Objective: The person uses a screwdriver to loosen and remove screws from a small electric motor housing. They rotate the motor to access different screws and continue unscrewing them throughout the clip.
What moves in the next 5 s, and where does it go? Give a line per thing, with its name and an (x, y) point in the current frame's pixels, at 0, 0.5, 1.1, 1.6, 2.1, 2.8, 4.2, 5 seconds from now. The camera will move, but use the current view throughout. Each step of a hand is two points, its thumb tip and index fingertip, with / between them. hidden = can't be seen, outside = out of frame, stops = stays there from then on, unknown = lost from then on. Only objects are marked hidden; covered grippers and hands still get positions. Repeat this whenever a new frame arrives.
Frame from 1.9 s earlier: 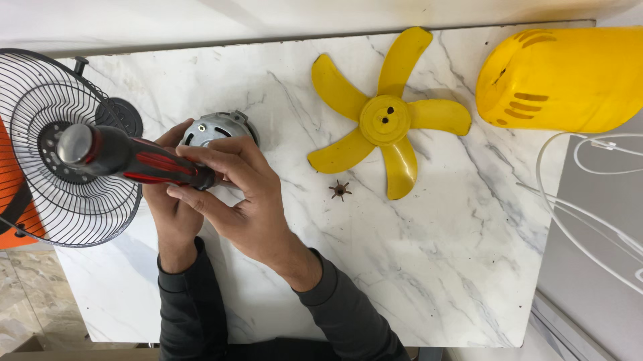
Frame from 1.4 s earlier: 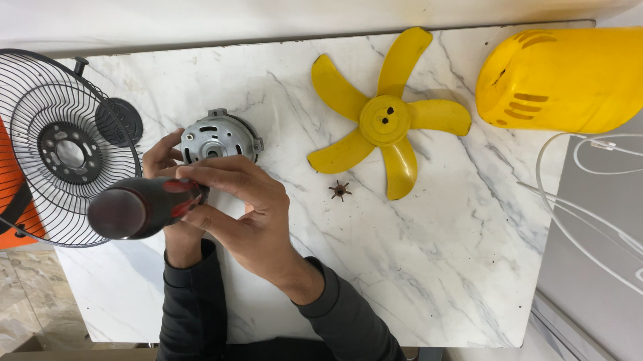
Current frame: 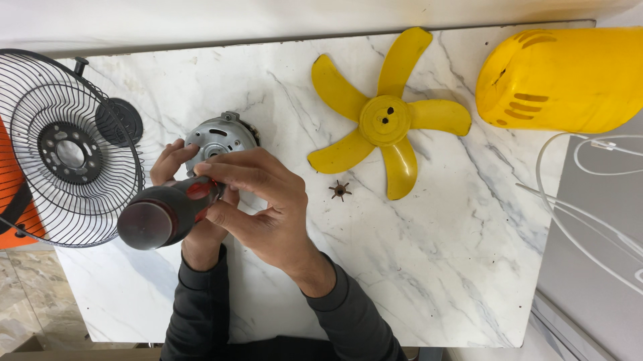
red and black screwdriver: (181, 204) (177, 219) (169, 213) (174, 214) (171, 221) (162, 224) (144, 204) (159, 194)
left hand: (237, 173)/(203, 155) (232, 165)/(212, 166) (244, 172)/(211, 160) (241, 173)/(217, 166) (245, 173)/(199, 154) (246, 168)/(222, 161) (238, 176)/(210, 154) (230, 182)/(213, 158)
right hand: (204, 212)/(210, 177) (198, 217)/(204, 183) (193, 222)/(201, 181) (199, 225)/(208, 182) (199, 229)/(219, 194) (196, 231)/(210, 192) (182, 218)/(189, 184) (190, 214)/(205, 182)

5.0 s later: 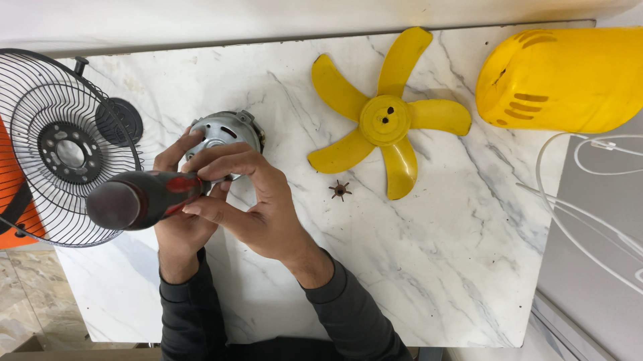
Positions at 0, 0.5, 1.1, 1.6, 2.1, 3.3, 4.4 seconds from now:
red and black screwdriver: (161, 193) (151, 215) (153, 212) (150, 209) (143, 209) (140, 223) (209, 201)
left hand: (231, 181)/(214, 157) (238, 181)/(215, 157) (236, 178)/(208, 152) (235, 179)/(195, 146) (238, 179)/(212, 156) (236, 180)/(209, 153) (239, 178)/(217, 161)
right hand: (191, 213)/(207, 181) (189, 225)/(195, 189) (185, 228)/(190, 187) (186, 224)/(187, 186) (184, 222)/(201, 190) (186, 226)/(193, 194) (197, 209)/(209, 181)

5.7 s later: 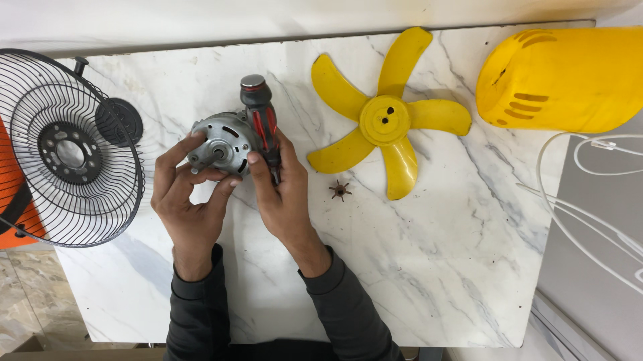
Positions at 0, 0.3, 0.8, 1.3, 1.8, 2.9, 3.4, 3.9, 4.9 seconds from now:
red and black screwdriver: (263, 122) (264, 128) (277, 126) (284, 130) (283, 130) (290, 172) (261, 198) (247, 218) (222, 231)
silver electric fan motor: (224, 144) (227, 142) (235, 141) (236, 142) stops
left hand: (243, 176)/(222, 173) (232, 172)/(229, 165) (248, 175)/(232, 165) (244, 175)/(232, 168) (239, 174)/(233, 166) (243, 181)/(233, 166) (236, 180)/(227, 170) (230, 180)/(227, 164) (255, 175)/(243, 159)
right hand: (251, 157)/(261, 128) (239, 166)/(261, 128) (251, 157)/(269, 129) (264, 162)/(292, 134) (274, 162)/(285, 137) (254, 187)/(268, 165) (230, 202)/(257, 173) (213, 224)/(245, 182) (222, 211)/(238, 186)

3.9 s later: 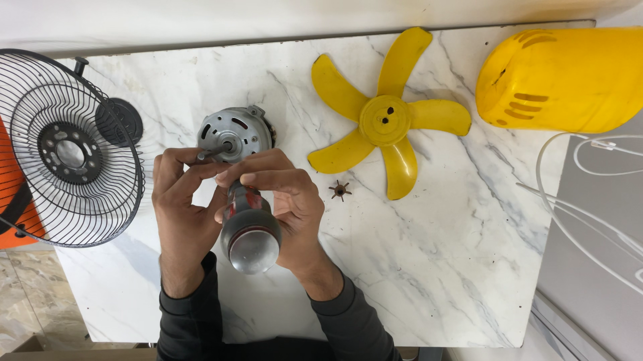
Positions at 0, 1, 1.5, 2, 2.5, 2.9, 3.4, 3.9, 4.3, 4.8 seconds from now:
red and black screwdriver: (247, 219) (222, 232) (216, 243) (208, 237) (189, 220) (214, 220) (177, 225) (169, 215) (182, 212) (194, 205)
left hand: (230, 180)/(227, 165) (255, 175)/(243, 159) (256, 176)/(247, 161) (253, 174)/(248, 158) (258, 177)/(250, 168) (261, 177)/(249, 172) (253, 164)/(243, 169) (251, 174)/(237, 162) (254, 176)/(232, 169) (253, 181)/(234, 166)
right hand: (213, 225)/(245, 183) (222, 212)/(238, 186) (217, 218)/(236, 192) (215, 219)/(229, 188) (215, 217)/(234, 176) (217, 211)/(238, 182) (207, 224)/(229, 185) (210, 216)/(223, 183) (207, 215)/(224, 182) (218, 213)/(230, 174)

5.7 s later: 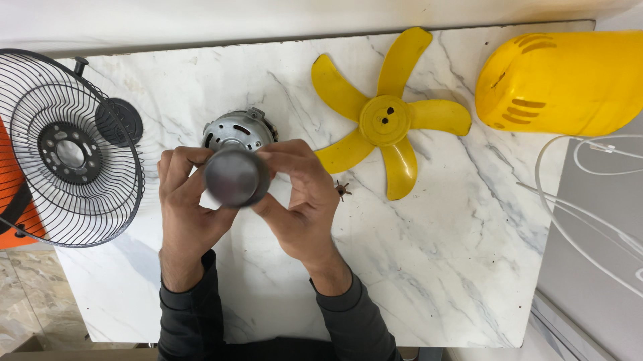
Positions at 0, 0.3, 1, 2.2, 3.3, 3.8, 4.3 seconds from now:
red and black screwdriver: (241, 174) (288, 88) (268, 93) stops
silver electric fan motor: (238, 134) (235, 142) (234, 143) (226, 144) stops
left hand: (247, 185)/(227, 176) (238, 177)/(228, 167) (236, 176)/(227, 167) (195, 154)/(183, 158) (191, 149)/(182, 148) (189, 142)/(187, 139) (191, 136)/(182, 152)
right hand: (244, 193)/(264, 164) (285, 132)/(294, 117) (272, 138)/(276, 128) (214, 180)/(225, 133) (215, 177)/(224, 149) stops

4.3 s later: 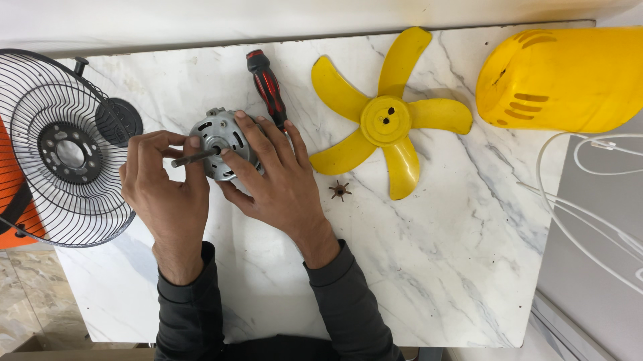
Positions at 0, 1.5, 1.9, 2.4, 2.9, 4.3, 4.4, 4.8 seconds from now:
left hand: (193, 135)/(183, 151) (192, 135)/(186, 141) (201, 140)/(193, 137) (195, 133)/(185, 147) (198, 137)/(189, 144) (200, 139)/(197, 141) (198, 141)/(195, 145) (194, 137)/(190, 139)
right hand: (219, 180)/(225, 150) (218, 179)/(228, 154) (218, 177)/(231, 153) (215, 179)/(228, 154) (214, 179)/(229, 132) stops

